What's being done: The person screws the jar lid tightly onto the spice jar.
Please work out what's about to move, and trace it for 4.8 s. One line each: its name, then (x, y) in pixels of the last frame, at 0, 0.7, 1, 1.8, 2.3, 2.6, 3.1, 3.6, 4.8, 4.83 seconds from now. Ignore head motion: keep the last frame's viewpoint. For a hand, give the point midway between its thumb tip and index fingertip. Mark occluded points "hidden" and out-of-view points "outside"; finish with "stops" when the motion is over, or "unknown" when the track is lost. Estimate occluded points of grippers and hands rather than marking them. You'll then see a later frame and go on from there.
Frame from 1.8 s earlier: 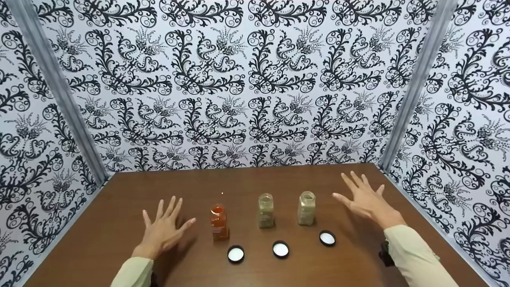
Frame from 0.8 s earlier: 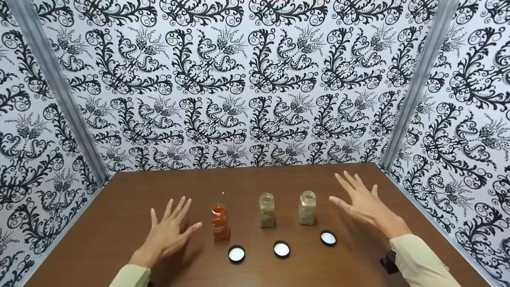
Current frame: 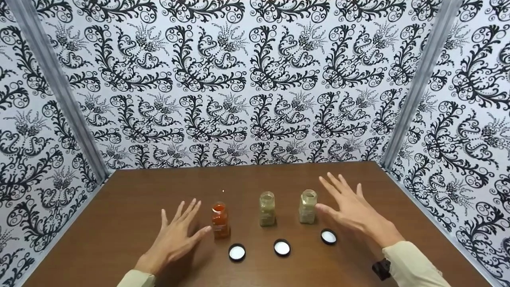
left hand: (207, 216) (210, 220) (214, 220) (218, 218) (222, 214) (225, 213) (226, 215) stops
right hand: (319, 193) (299, 206) (286, 213) (257, 227) (242, 238) (236, 241) (231, 251) (233, 259) stops

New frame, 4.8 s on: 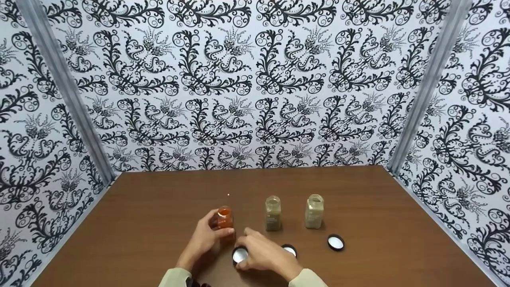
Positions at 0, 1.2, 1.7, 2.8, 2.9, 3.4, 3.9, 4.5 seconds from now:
black jar lid with white liner: (240, 256) (227, 231) (224, 221) (223, 211) stops
right hand: (238, 264) (221, 234) (222, 225) (223, 212) (222, 213) (223, 210) (224, 211) (224, 215)

